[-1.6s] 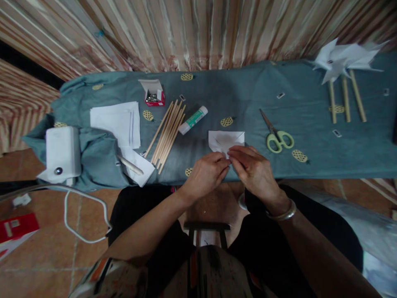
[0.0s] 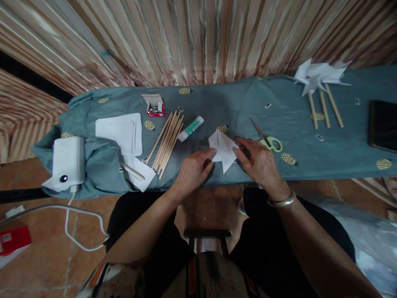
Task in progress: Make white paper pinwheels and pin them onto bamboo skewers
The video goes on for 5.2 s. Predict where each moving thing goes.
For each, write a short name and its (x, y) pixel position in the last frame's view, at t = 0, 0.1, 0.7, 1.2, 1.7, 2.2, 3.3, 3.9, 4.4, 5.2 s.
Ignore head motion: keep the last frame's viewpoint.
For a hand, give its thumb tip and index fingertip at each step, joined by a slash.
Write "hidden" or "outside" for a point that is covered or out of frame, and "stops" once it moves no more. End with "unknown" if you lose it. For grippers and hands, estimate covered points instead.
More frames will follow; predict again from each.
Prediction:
white paper pinwheel: (223, 149) (223, 149) (228, 155) (232, 155) (220, 150) (220, 148) (220, 161) (218, 159) stops
left hand: (211, 162)/(216, 152) (212, 162)/(215, 150) (220, 164)/(217, 139) (223, 165)/(222, 138) (205, 154)/(212, 137) (224, 163)/(221, 160) (217, 177)/(220, 171) stops
right hand: (234, 149)/(233, 140) (235, 150)/(233, 141) (241, 160)/(236, 153) (236, 168)/(231, 157) (239, 167)/(233, 153) (240, 162)/(235, 151) (225, 169)/(221, 170) (221, 164)/(219, 167) stops

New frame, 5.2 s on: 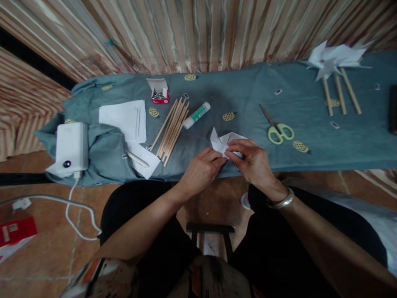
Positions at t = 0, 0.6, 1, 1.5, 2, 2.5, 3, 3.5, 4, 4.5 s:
left hand: (224, 164)/(227, 161) (223, 164)/(227, 161) (223, 163)/(225, 161) (222, 163)/(224, 162) (218, 155)/(219, 151) (224, 162)/(223, 161) (222, 163)/(223, 162) (225, 166)/(228, 163) stops
right hand: (227, 151)/(224, 154) (229, 154)/(221, 152) (232, 157)/(220, 153) (245, 146)/(232, 140) (237, 146)/(236, 139) (240, 150)/(238, 145) (236, 155)/(234, 154) (230, 153)/(228, 154) stops

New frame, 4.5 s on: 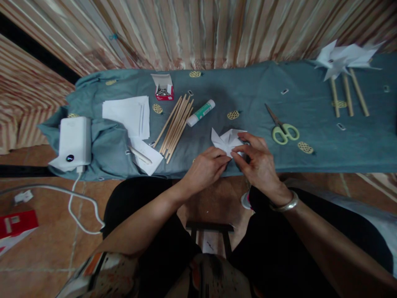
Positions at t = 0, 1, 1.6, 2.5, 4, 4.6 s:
white paper pinwheel: (227, 142) (227, 142) (227, 141) (225, 142) (225, 143) (216, 124)
left hand: (228, 163)/(232, 163) (227, 163)/(231, 162) (226, 163)/(231, 162) (225, 163)/(230, 162) (220, 156)/(226, 152) (219, 127)/(214, 124)
right hand: (233, 153)/(231, 153) (236, 157)/(223, 150) (235, 156)/(224, 148) (232, 154)/(221, 150) (238, 142)/(238, 125) (227, 122)/(230, 107)

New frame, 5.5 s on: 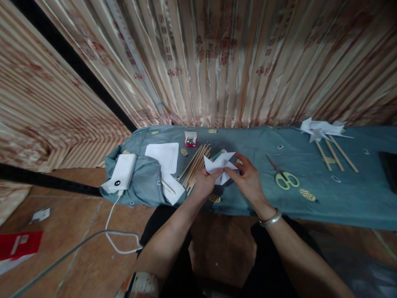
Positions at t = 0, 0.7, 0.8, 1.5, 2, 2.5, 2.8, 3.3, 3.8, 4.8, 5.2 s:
white paper pinwheel: (222, 166) (198, 152) (192, 151) (163, 145) (170, 144) (170, 142) (175, 143) (212, 150) (219, 153) (228, 158) (226, 158)
left hand: (226, 169)/(223, 167) (199, 150)/(197, 150) (193, 148)/(191, 149) (164, 145)/(163, 142) (171, 143)/(170, 141) (172, 142)/(169, 141) (178, 144)/(174, 144) (216, 150)/(211, 148) (223, 154)/(218, 152) (232, 159)/(227, 158) (230, 158)/(225, 158)
right hand: (225, 168)/(230, 154) (218, 155)/(215, 153) (213, 154)/(209, 151) (189, 141)/(189, 141) (184, 142)/(185, 135) (189, 139)/(190, 142) (217, 156)/(214, 159) (245, 175)/(241, 172) (237, 173)/(233, 174) (241, 171)/(241, 171) (243, 173)/(240, 174)

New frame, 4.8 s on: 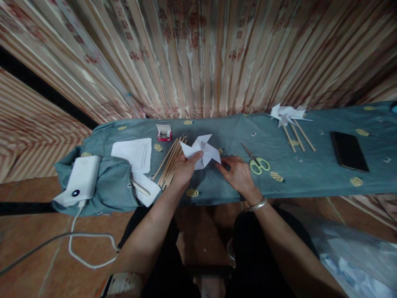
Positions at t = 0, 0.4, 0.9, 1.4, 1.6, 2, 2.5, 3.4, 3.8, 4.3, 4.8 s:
white paper pinwheel: (202, 151) (200, 152) (199, 150) (199, 151) (200, 151) (201, 151) (201, 151) (209, 156) stops
small metal thumbtack: (217, 165) (217, 165) (217, 165) (217, 165) (217, 165) (219, 166) (222, 164) (228, 159) (230, 162) stops
left hand: (205, 152)/(200, 152) (203, 151)/(199, 152) (201, 151)/(198, 151) (202, 151)/(198, 151) (202, 151)/(199, 151) (203, 151)/(200, 151) (203, 152)/(199, 151) (211, 157)/(209, 156) stops
right hand: (217, 163)/(218, 163) (220, 164)/(217, 166) (220, 164)/(219, 164) (223, 164)/(221, 166) (225, 165)/(223, 167) (223, 164)/(221, 164) (225, 164)/(222, 165) (229, 163)/(230, 159) (230, 164)/(230, 163) (233, 164)/(226, 163) (231, 165)/(228, 167)

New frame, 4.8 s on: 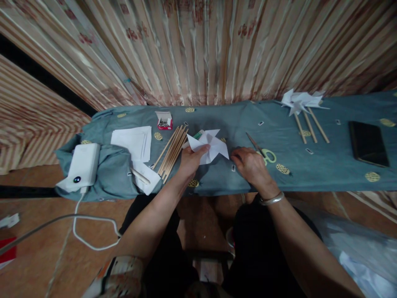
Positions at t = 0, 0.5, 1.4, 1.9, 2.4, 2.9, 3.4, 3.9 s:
white paper pinwheel: (208, 146) (216, 150) (218, 153) stops
small metal thumbtack: (234, 152) (235, 152) (223, 157) stops
left hand: (211, 145)/(208, 145) (218, 150)/(215, 152) (224, 156)/(220, 154) stops
right hand: (233, 156)/(230, 158) (235, 154)/(237, 152) (225, 159)/(225, 157) (224, 159)/(224, 157) (224, 159)/(225, 157) (224, 159)/(225, 158) (223, 158)/(224, 158) (222, 158)/(228, 147)

